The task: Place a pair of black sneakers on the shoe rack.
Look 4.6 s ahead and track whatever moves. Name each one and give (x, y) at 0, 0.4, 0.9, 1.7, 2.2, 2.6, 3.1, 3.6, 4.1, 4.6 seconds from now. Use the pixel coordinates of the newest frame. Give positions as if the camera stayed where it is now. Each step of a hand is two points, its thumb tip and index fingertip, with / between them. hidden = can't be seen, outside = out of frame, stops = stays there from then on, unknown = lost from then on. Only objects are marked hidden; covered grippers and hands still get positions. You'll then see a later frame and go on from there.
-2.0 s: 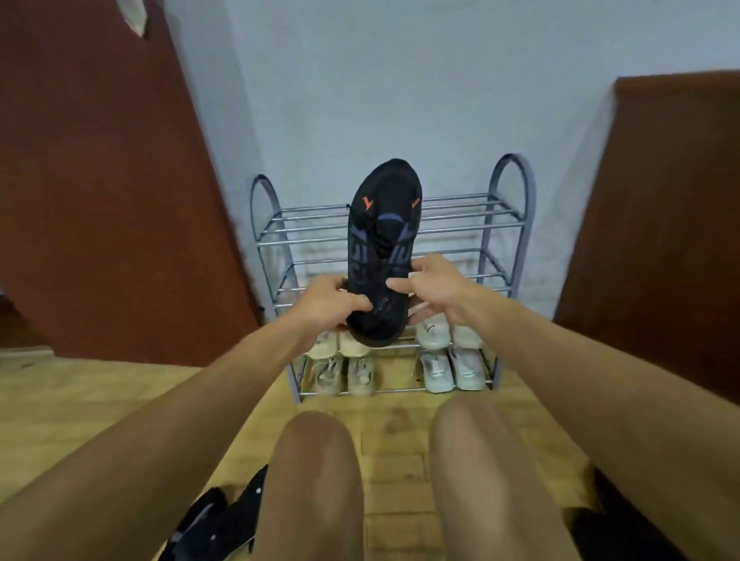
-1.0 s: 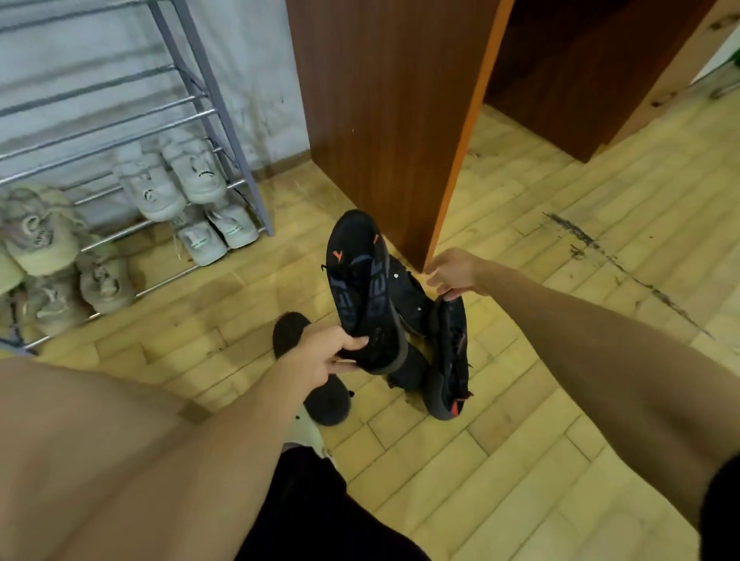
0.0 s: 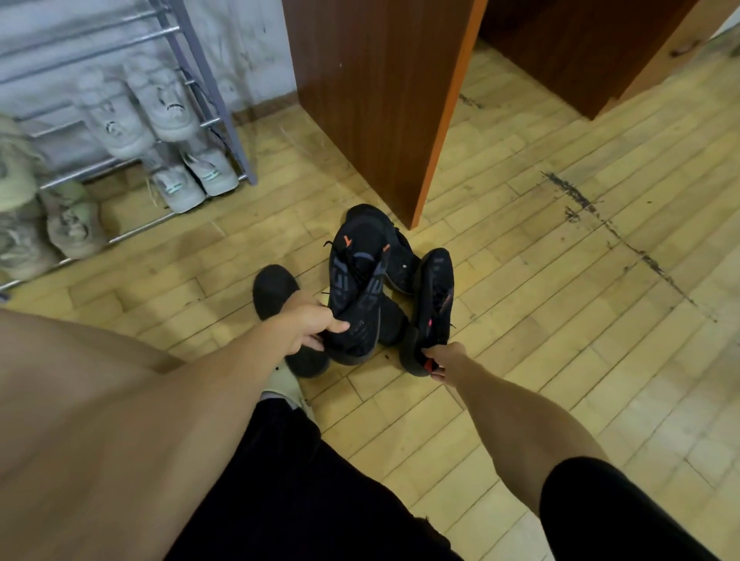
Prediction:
black sneaker with orange marks: (357, 287) (348, 297) (320, 306) (284, 284) (258, 297) (230, 281) (215, 266) (244, 272) (223, 285) (217, 281)
black sneaker with orange marks: (286, 315) (286, 315) (286, 315) (286, 315) (286, 315) (264, 312) (254, 291) (289, 299) (288, 309) (284, 302)
black and white patterned sneaker: (390, 319) (390, 319) (390, 319) (333, 276) (317, 301) (312, 297) stops
black and red sneaker: (429, 310) (429, 309) (446, 310) (427, 295) stops
left hand: (350, 328)/(336, 316) (348, 328)/(328, 312) (323, 338)/(302, 325) (296, 313)/(275, 310) (276, 323)/(260, 325) (237, 313)/(217, 318) (229, 300)/(215, 306) (265, 295)/(249, 299) (242, 311)/(223, 316) (246, 296)/(231, 307)
right hand: (419, 353)/(435, 354) (425, 354)/(431, 347) (456, 332)/(476, 327) (376, 303)/(378, 275) (365, 339)/(355, 329) (305, 354)/(323, 345) (307, 324)/(311, 303) (334, 332)/(321, 314) (329, 331)/(339, 305) (326, 315)/(338, 302)

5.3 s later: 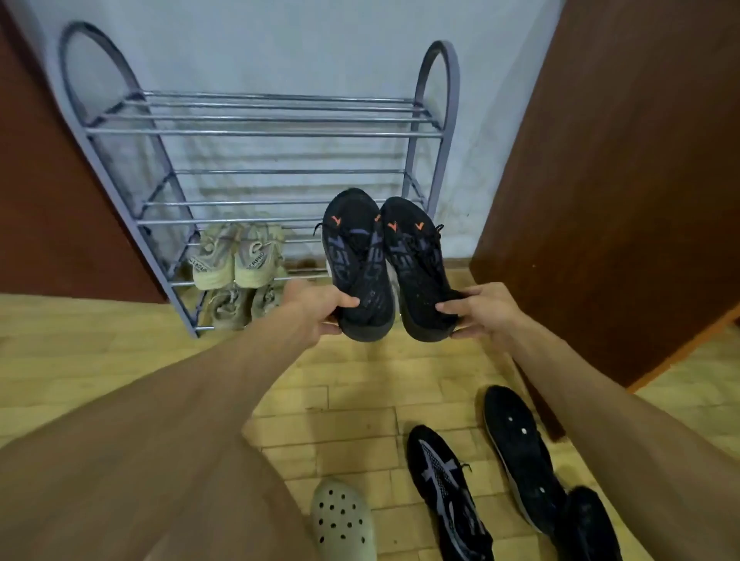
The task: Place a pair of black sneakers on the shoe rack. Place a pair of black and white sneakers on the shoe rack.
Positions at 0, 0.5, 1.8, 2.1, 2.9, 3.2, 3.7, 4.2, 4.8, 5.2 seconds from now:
black sneaker with orange marks: (358, 264) (343, 192) (340, 184) stops
black sneaker with orange marks: (417, 268) (391, 181) (387, 188) stops
black and white patterned sneaker: (449, 497) (449, 497) (449, 497) (449, 497) (447, 503) (444, 470) (390, 265) outside outside outside
left hand: (360, 307)/(347, 301) (340, 205)/(334, 203) (455, 336)/(453, 343) (465, 451)/(464, 445) (425, 465)/(417, 464) (423, 460)/(416, 467) (388, 309)/(381, 306) (89, 221)/(76, 214) outside (8, 467)/(6, 457)
right hand: (436, 311)/(442, 301) (396, 201)/(408, 201) (475, 318)/(478, 307) (497, 424)/(512, 401) (474, 539)/(476, 540) (462, 487)/(464, 487) (411, 286)/(415, 278) (107, 226)/(122, 154) outside (26, 467)/(45, 445)

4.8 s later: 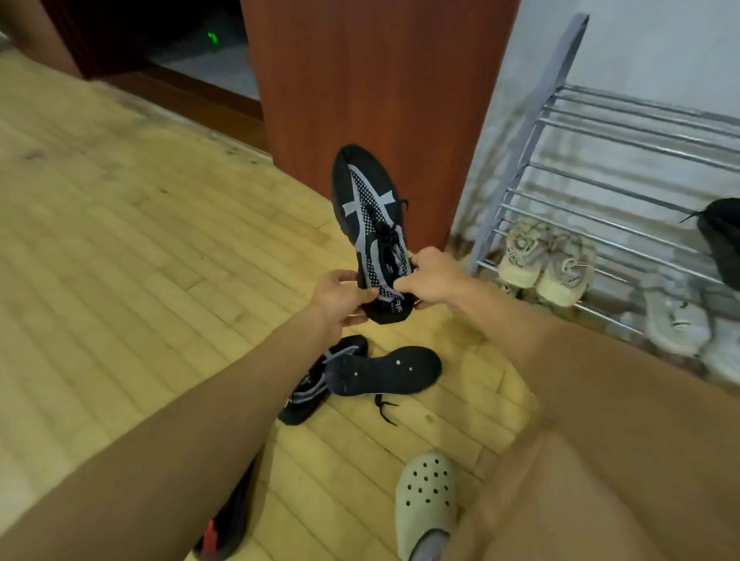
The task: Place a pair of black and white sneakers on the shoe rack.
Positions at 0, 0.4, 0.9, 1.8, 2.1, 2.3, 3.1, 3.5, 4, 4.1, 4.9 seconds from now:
black and white patterned sneaker: (373, 234) (370, 303) (387, 341) (391, 369) (388, 368) (365, 360) (625, 266) (691, 227) (636, 204) (633, 205) (624, 219)
black and white patterned sneaker: (317, 382) (317, 382) (324, 373) (328, 404) (304, 422) (257, 411) (518, 245) (613, 192) (591, 183) (586, 186) (569, 205)
left hand: (379, 292)/(363, 279) (365, 350)/(358, 338) (307, 378)/(288, 365) (329, 445)/(322, 447) (305, 467)/(300, 464) (268, 452)/(253, 446) (486, 281)/(476, 275) (585, 219)/(573, 217) (571, 195)/(561, 195) (569, 196)/(557, 199) (553, 211)/(539, 217)
right hand: (392, 283)/(393, 278) (375, 358)/(381, 346) (392, 370)/(394, 365) (408, 393)/(407, 385) (413, 394)/(413, 387) (393, 389)/(393, 377) (639, 304)/(644, 302) (697, 257)/(698, 261) (644, 220)/(647, 221) (638, 223)/(640, 223) (587, 248)/(573, 256)

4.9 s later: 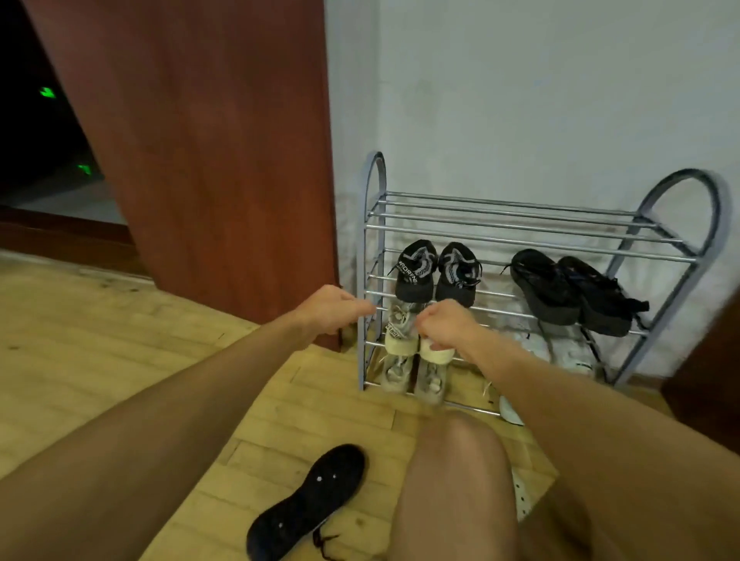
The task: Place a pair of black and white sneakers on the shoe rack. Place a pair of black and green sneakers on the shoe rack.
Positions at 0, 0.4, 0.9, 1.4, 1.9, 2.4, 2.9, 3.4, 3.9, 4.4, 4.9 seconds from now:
black and green sneaker: (306, 503) (306, 503) (306, 503) (312, 519) (304, 501) (319, 542) (321, 551) (312, 420) (454, 225) (677, 291) outside
left hand: (376, 306)/(370, 312) (288, 434)/(281, 437) (270, 522)/(270, 523) (289, 523)/(277, 525) (284, 548)/(266, 525) outside outside (293, 475)/(294, 479) (452, 286)/(449, 294) outside outside
right hand: (419, 324)/(414, 331) (313, 429)/(317, 419) (314, 471)/(315, 474) (343, 472)/(341, 475) (342, 483)/(341, 493) (358, 476)/(357, 472) (368, 470)/(369, 469) (322, 448)/(340, 436) (501, 279)/(487, 284) outside outside

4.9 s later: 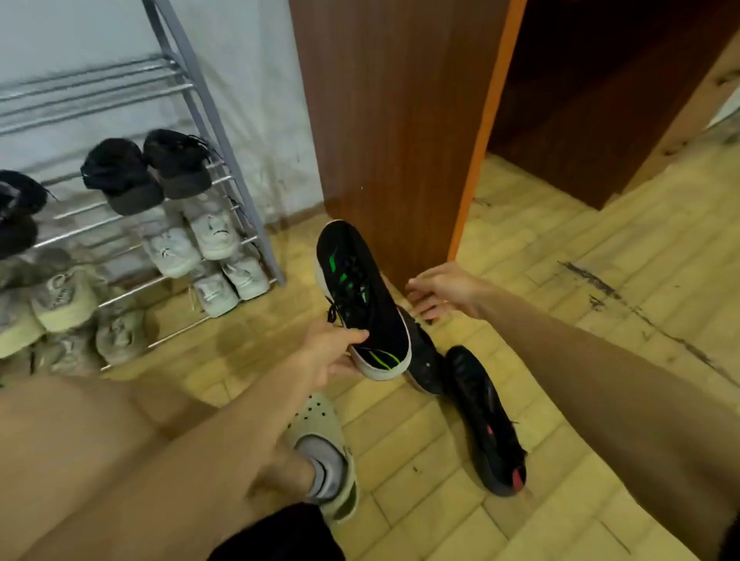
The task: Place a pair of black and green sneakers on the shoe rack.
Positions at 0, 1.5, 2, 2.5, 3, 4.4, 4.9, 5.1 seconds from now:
black and green sneaker: (362, 300) (314, 372) (321, 363) (306, 362) (214, 261) (52, 84) (45, 78) (45, 78)
black and green sneaker: (423, 356) (365, 382) (372, 385) (359, 380) (313, 254) (132, 74) (119, 68) (119, 68)
left hand: (370, 338)/(358, 334) (321, 401)/(308, 399) (332, 390)/(321, 392) (322, 393)/(308, 393) (225, 320)/(215, 313) (12, 73)/(6, 76) (0, 68)/outside (107, 114)/(114, 113)
right hand: (410, 284)/(408, 291) (397, 409)/(388, 393) (364, 409)/(389, 380) (372, 403)/(381, 396) (327, 280)/(348, 275) (114, 47)/(145, 68) (161, 79)/(167, 86) (214, 136)/(217, 141)

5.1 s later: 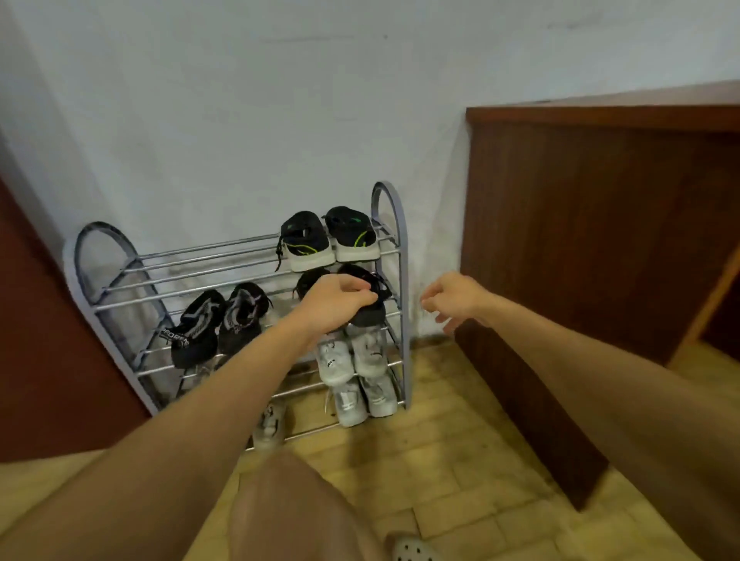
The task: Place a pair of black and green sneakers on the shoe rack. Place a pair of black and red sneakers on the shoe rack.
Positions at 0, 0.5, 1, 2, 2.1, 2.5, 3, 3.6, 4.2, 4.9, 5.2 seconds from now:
black and red sneaker: outside outside outside (455, 464) (415, 422) (186, 347) outside outside outside outside outside
left hand: (377, 295)/(373, 289) (555, 537)/(554, 520) outside (446, 483)/(437, 467) (405, 445)/(386, 438) (193, 410)/(190, 399) outside outside outside outside outside
right hand: (426, 304)/(422, 305) (608, 533)/(600, 532) outside (471, 517)/(474, 505) (433, 475)/(436, 460) (210, 403)/(213, 380) outside outside outside outside outside

